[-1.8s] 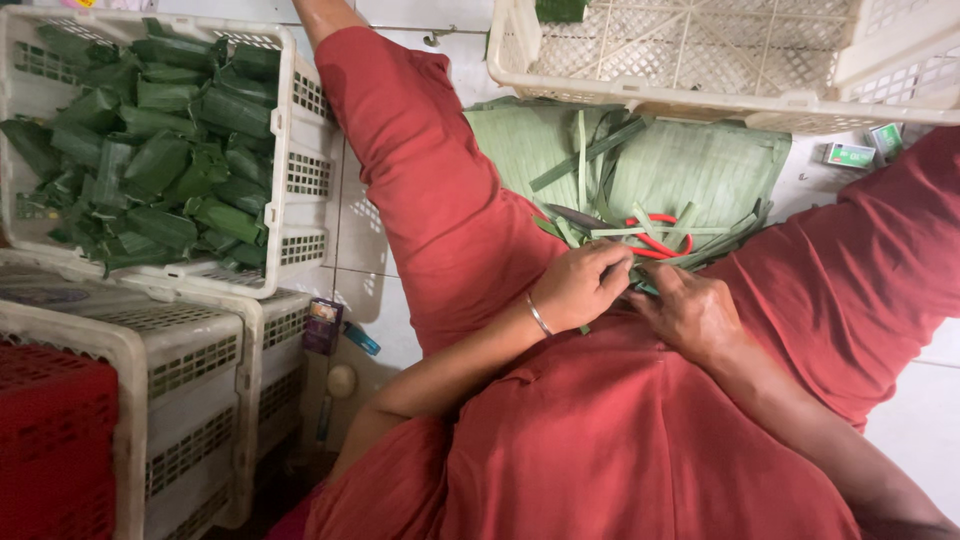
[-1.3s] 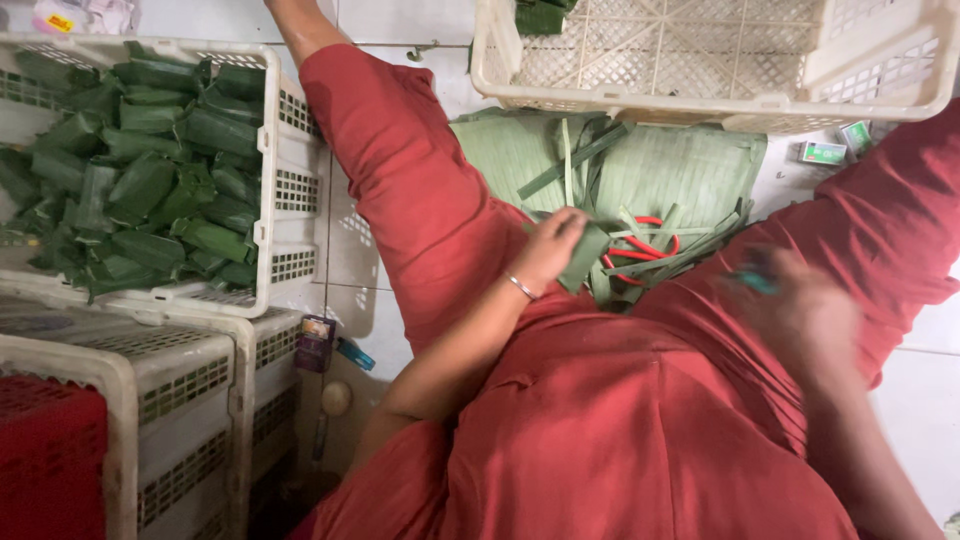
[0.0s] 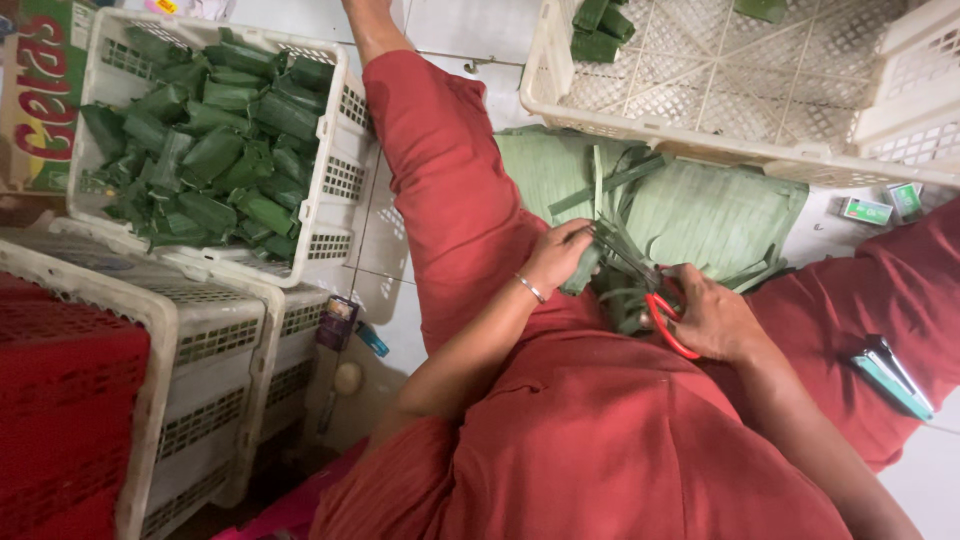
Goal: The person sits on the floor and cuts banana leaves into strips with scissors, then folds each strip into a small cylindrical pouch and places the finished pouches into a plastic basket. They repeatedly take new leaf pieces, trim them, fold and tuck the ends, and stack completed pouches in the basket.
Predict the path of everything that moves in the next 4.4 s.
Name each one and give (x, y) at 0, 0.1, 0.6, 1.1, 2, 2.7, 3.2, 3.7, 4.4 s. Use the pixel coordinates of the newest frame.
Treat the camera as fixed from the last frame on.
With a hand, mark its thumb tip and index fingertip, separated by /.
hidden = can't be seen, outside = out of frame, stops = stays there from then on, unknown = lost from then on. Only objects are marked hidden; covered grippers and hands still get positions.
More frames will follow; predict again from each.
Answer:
red-handled scissors: (648, 293) (652, 290) (643, 284) (623, 270) (637, 269) (634, 283) stops
folded banana leaf pouch: (582, 266) (586, 272) (567, 257) (160, 52) stops
banana leaf strip: hidden hidden hidden hidden (596, 172) (632, 203) (680, 209) (676, 233) (599, 171)
left hand: (590, 231)/(600, 233) (598, 239)/(604, 241) (581, 230)/(585, 223) (486, 146)/(488, 140) (614, 170)/(586, 145) (647, 191)/(633, 188) (652, 194)/(653, 191) (665, 204)/(672, 173) (597, 160)/(603, 145)
right hand: (648, 316)/(680, 282) (647, 313)/(679, 282) (647, 297)/(677, 284) (648, 289)/(650, 265) (647, 285)/(651, 269) (710, 232)/(715, 212) (682, 234)/(683, 204) (670, 241)/(653, 238) (702, 245)/(731, 208)

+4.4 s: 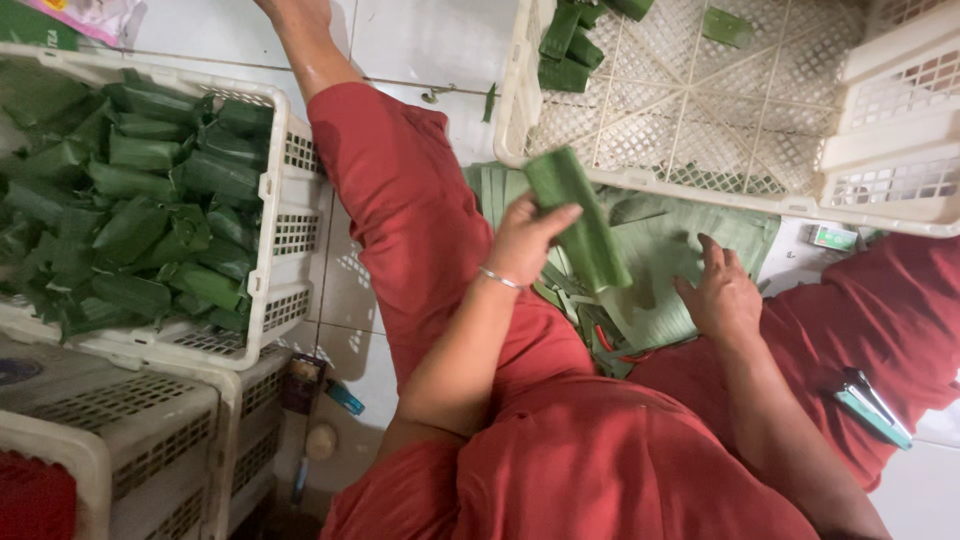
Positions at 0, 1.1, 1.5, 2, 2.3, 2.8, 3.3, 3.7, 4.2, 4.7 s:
banana leaf strip: (578, 219) (602, 243) (600, 246) (636, 252) (636, 259) (670, 263) (644, 266) (643, 275) (703, 251) (674, 253)
small leaf-wrapped packet: (630, 6) outside (661, 8) (640, 273) (632, 269) hidden hidden hidden hidden hidden
left hand: (576, 209)/(580, 191) (616, 238)/(621, 205) (603, 222)/(616, 213) (630, 232)/(639, 234) (633, 240)/(640, 238) (656, 265)/(662, 277) (633, 258)/(644, 257) (651, 274)/(639, 271) (655, 265)/(662, 239) (613, 240)/(602, 235)
right hand: (678, 277)/(703, 239) (621, 13)/outside (668, 27)/(676, 12) (651, 294)/(654, 262) (655, 272)/(657, 239) (672, 277)/(690, 268) (642, 305)/(640, 281) (654, 288)/(660, 257) (704, 255)/(719, 237) (679, 260)/(695, 238)

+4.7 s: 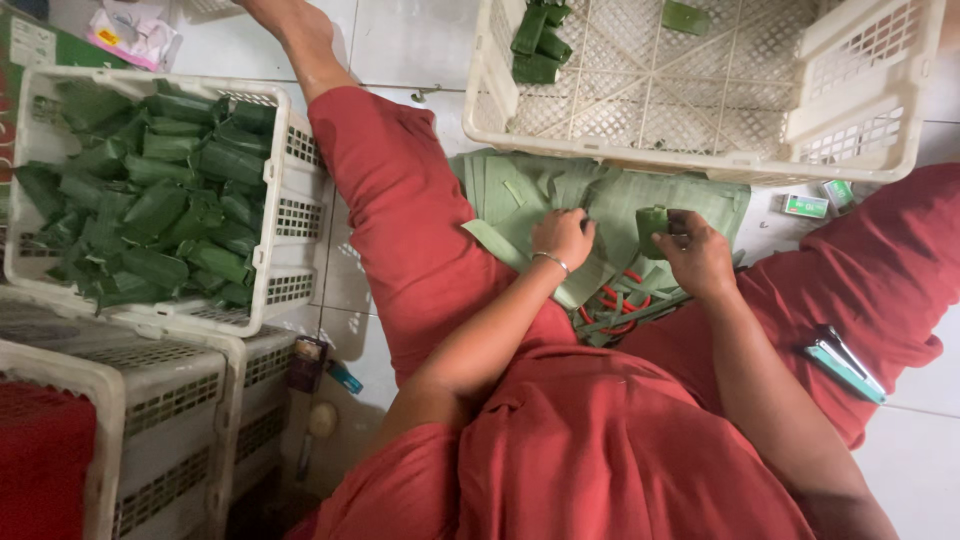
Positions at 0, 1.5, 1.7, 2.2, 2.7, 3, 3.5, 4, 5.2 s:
banana leaf wrapper: (578, 202) (640, 244) (636, 253) (619, 249) (626, 245) (627, 273) (619, 312) (620, 336) (634, 352)
left hand: (595, 223)/(585, 220) (620, 219)/(628, 210) (635, 242)/(632, 217) (621, 255)/(622, 235) (627, 247)/(619, 207) (626, 256)/(622, 236) (608, 251)/(606, 252) (623, 279)/(632, 270) (648, 287)/(653, 294)
right hand: (657, 237)/(673, 216) (664, 237)/(674, 227) (646, 250)/(646, 236) (652, 260)/(648, 237) (625, 268)/(647, 236) (642, 264)/(649, 243) (630, 254)/(626, 250) (645, 294)/(645, 278) (671, 302)/(670, 294)

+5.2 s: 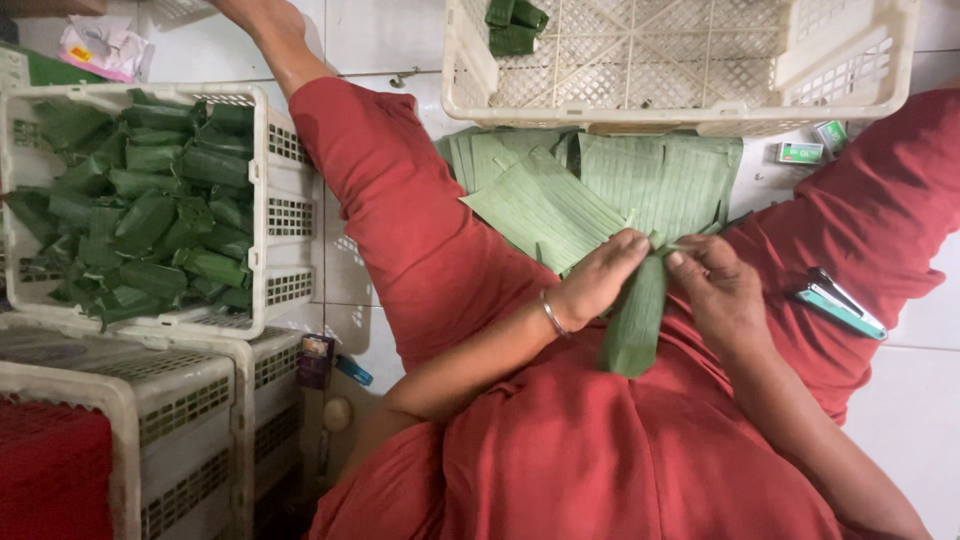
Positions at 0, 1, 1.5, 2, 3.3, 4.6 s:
teal stapler: (842, 306) (667, 292) (641, 288) (702, 256) (636, 289) (638, 306)
banana leaf wrapper: (638, 312) (593, 310) (572, 323) (604, 273) (593, 314) (592, 291)
left hand: (646, 246)/(652, 253) (639, 256)/(632, 255) (632, 270)/(622, 267) (597, 219)/(628, 216) (575, 281)/(583, 273) (597, 242)/(608, 252)
right hand: (670, 258)/(669, 250) (639, 309)/(656, 253) (629, 300)/(643, 269) (665, 253)/(675, 215) (607, 286)/(609, 268) (646, 268)/(617, 270)

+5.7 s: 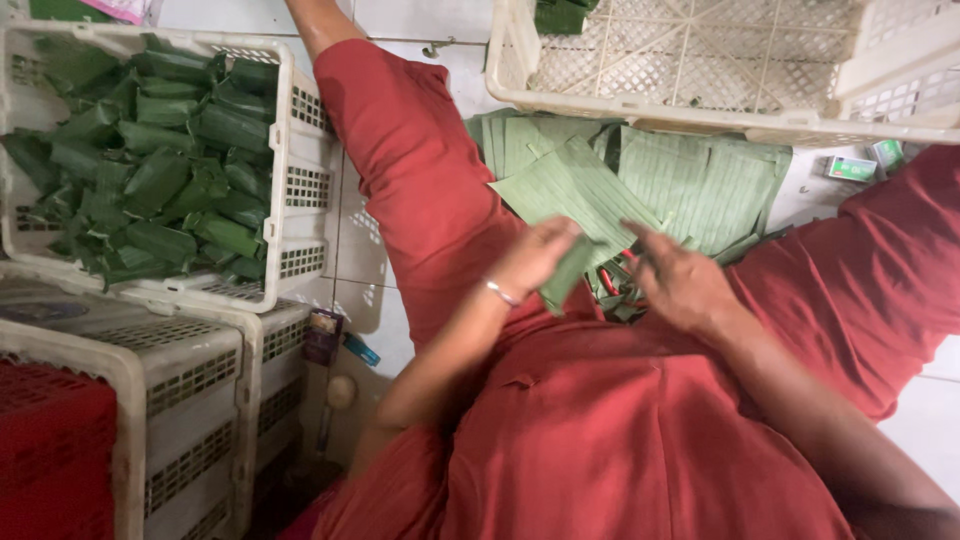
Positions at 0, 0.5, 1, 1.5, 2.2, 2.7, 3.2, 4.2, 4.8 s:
teal stapler: (645, 260) (696, 242) (753, 223) (692, 259) (710, 158) hidden hidden hidden hidden
banana leaf wrapper: (567, 273) (93, 180) stops
square banana leaf sheet: (573, 195) (572, 202) (637, 186) (653, 213) (632, 230) (630, 222) (633, 218) (648, 213) (641, 211)
small leaf-wrapped packet: hidden hidden hidden outside outside outside outside (656, 249) hidden
left hand: (576, 228)/(583, 228) (274, 189)/(282, 161) (538, 173)/(558, 151) (637, 201)/(631, 201) (630, 211)/(618, 220) (635, 213)/(621, 226) (636, 210)/(632, 212) (648, 203)/(657, 198) (636, 221)/(646, 219)
right hand: (634, 264)/(632, 228) (619, 203)/(633, 174) (717, 216)/(721, 214) (679, 253)/(688, 217) (681, 149)/(677, 126) (580, 6)/outside (649, 7)/outside (681, 255)/(674, 242) (641, 262)/(629, 233)

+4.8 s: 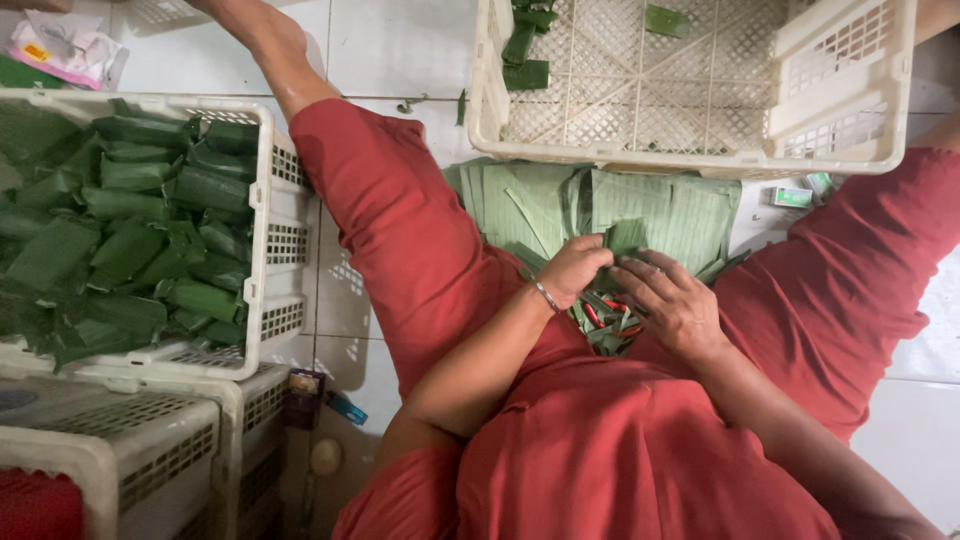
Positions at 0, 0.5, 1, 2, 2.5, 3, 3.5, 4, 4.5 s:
teal stapler: hidden hidden (681, 305) (704, 241) (694, 277) (665, 300) (672, 292) (658, 281) (670, 289)
square banana leaf sheet: (624, 249) (625, 263) (635, 263) (667, 234) (664, 239) hidden hidden hidden hidden
banana leaf piece: hidden hidden hidden (537, 202) (636, 216) (650, 254) (634, 251) (638, 250) (625, 279)
left hand: (614, 257)/(623, 255) (623, 262)/(625, 255) (610, 230)/(593, 230) (598, 214)/(592, 205) (612, 221)/(623, 219) (653, 270)/(642, 244) (644, 261)/(640, 244) (652, 259)/(639, 230) (638, 272)/(628, 249)
right hand: (627, 297)/(615, 270) (629, 276)/(645, 249) (639, 272)/(648, 252) (675, 235)/(681, 217) (673, 240)/(675, 223) (647, 266)/(640, 256) (656, 257)/(648, 237) (630, 284)/(645, 246) (649, 286)/(648, 265)

